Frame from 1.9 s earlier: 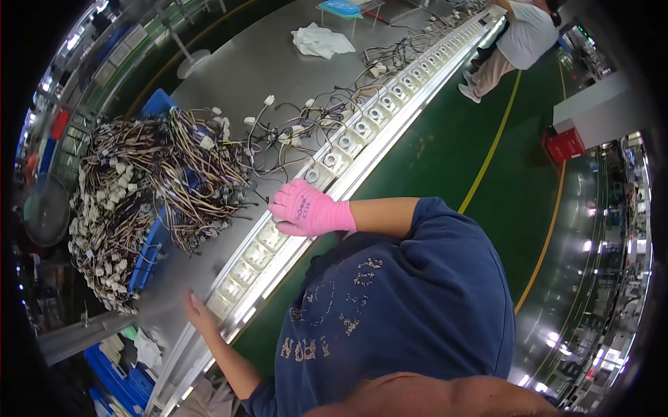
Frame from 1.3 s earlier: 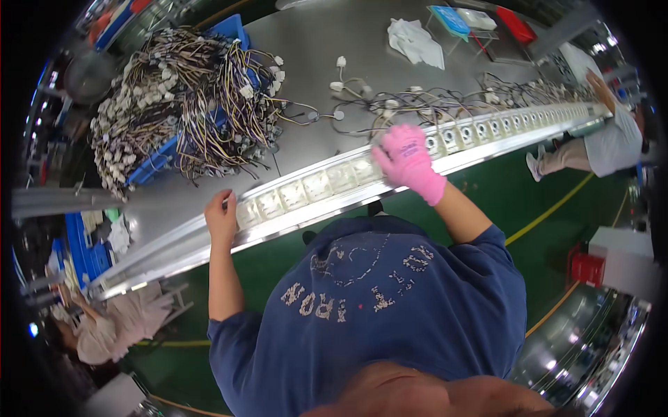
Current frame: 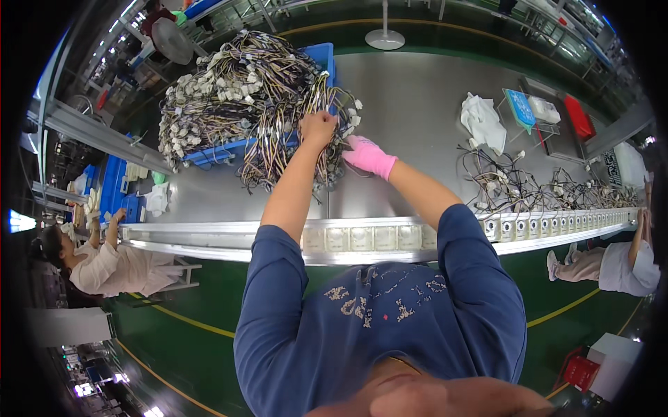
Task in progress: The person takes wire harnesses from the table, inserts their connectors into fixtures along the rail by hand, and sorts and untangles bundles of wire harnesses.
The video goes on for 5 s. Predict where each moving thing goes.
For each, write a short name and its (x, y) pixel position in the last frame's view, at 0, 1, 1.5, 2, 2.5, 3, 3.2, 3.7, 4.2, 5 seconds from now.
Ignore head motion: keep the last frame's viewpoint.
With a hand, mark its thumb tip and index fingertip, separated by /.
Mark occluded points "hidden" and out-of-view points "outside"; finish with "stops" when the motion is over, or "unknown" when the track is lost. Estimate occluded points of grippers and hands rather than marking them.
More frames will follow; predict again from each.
wire harness with white plug: (350, 151) (359, 145) (363, 71) (390, 76) (417, 108) (415, 109) (420, 112) (425, 124) (441, 201) (436, 187)
left hand: (334, 116)/(323, 108) (355, 138)/(352, 135) (311, 107)/(314, 108) (305, 113)/(299, 109) (307, 153)/(309, 140) (339, 162)/(330, 154) (321, 150)/(314, 142) (369, 139)/(371, 143) (404, 163)/(409, 181) (435, 179)/(444, 180)
right hand: (347, 152)/(351, 141) (341, 111)/(343, 100) (338, 23)/(315, 39) (433, 14)/(402, 20) (441, 68)/(431, 65) (452, 54)/(429, 51) (467, 72)/(445, 64) (473, 93)/(441, 80) (466, 188)/(466, 170) (448, 199)/(449, 183)

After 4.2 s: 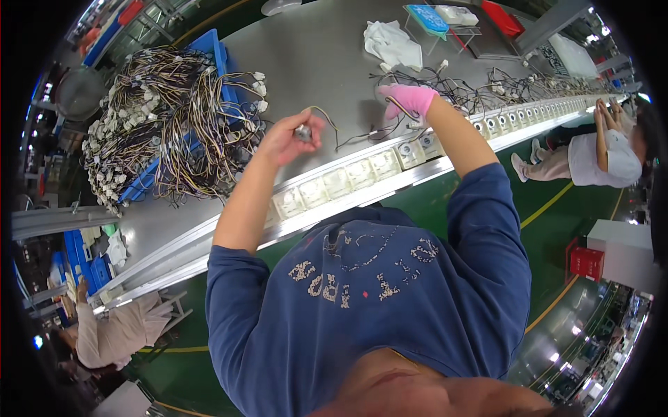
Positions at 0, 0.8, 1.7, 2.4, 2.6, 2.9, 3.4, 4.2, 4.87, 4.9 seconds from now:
wire harness with white plug: (365, 136) (370, 117) (381, 122) (384, 120) (386, 121) (381, 130) (385, 128) (381, 121) (382, 113) (382, 113)
left hand: (307, 111)/(319, 127) (349, 115)/(362, 113) (373, 162)/(369, 159) (374, 163)/(373, 153) (376, 164)/(375, 157) (375, 160)/(372, 157) (382, 156)/(379, 152) (375, 160)/(374, 150) (175, 101)/(177, 105) (169, 99)/(172, 103)
right hand: (391, 113)/(385, 95) (369, 130)/(364, 113) (383, 172)/(383, 154) (392, 161)/(380, 145) (390, 155)/(369, 142) (397, 161)/(386, 151) (390, 153)/(387, 147) (389, 150)/(385, 141) (377, 150)/(376, 139) (377, 150)/(375, 138)

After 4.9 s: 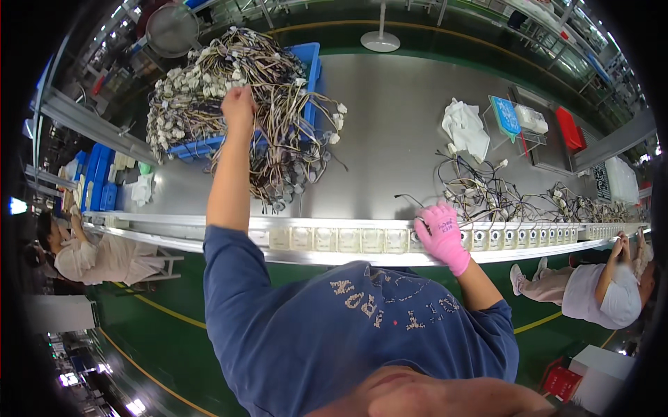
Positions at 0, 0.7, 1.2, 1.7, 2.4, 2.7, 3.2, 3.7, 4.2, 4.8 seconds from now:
wire harness with white plug: hidden (304, 118) (339, 97) (388, 179) (402, 168) (406, 171) (399, 192) (392, 192) (397, 194) (416, 210)
left hand: (258, 94)/(259, 98) (239, 123)/(240, 120) (277, 131)/(273, 136) (376, 175)/(370, 167) (389, 170)/(402, 180) (396, 191)/(391, 204) (389, 233)/(386, 227) (389, 231)/(388, 223) (390, 231)/(392, 226) (395, 229)/(390, 225)
right hand: (417, 224)/(419, 212) (322, 123)/(329, 125) (384, 84)/(380, 89) (405, 175)/(398, 162) (392, 197)/(400, 183) (402, 212)/(405, 203) (399, 246)/(403, 234) (395, 240)/(397, 230) (404, 236)/(390, 217) (412, 233)/(400, 215)

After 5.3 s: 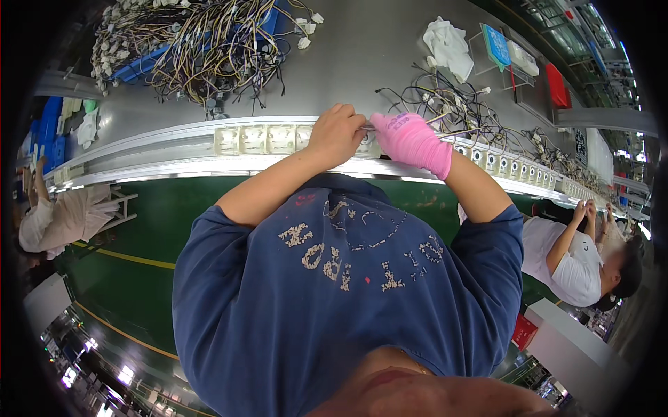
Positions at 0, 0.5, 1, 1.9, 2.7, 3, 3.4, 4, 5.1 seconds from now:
wire harness with white plug: (395, 113) (385, 98) (377, 85) stops
wire harness with white plug: hidden hidden hidden (280, 1) outside outside outside (345, 40) (365, 54)
left hand: (363, 133)/(361, 127) (362, 135)/(363, 130) (359, 136)/(362, 124) (270, 12)/(272, 22) (193, 9)/(199, 9) (182, 8)/(191, 5) (174, 11)/(184, 7) (275, 52)/(266, 75) (329, 73)/(342, 80)
right hand: (382, 139)/(383, 130) (382, 135)/(379, 127) (377, 133)/(379, 124) (304, 38)/(301, 9) outside outside outside (406, 55)/(413, 38) (337, 100)/(345, 83)

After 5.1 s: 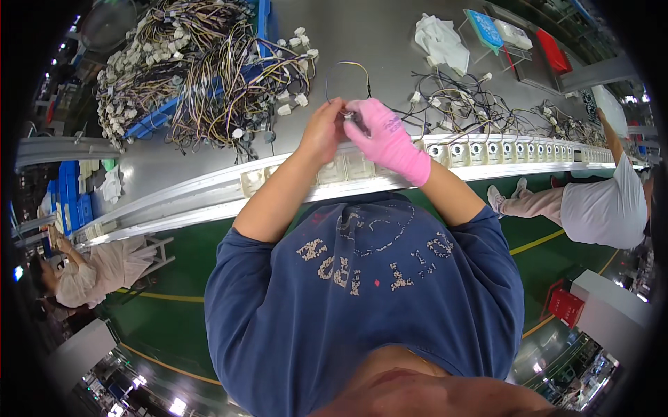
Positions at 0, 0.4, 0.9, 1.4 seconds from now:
wire harness with white plug: (363, 75) (355, 82) (375, 112) (374, 108)
left hand: (335, 100)/(349, 104) (342, 122)/(340, 133) (349, 159)/(348, 151) (349, 160)/(347, 150)
right hand: (348, 127)/(352, 109) (356, 147)/(356, 129) (363, 170)/(360, 157) (360, 169)/(359, 157)

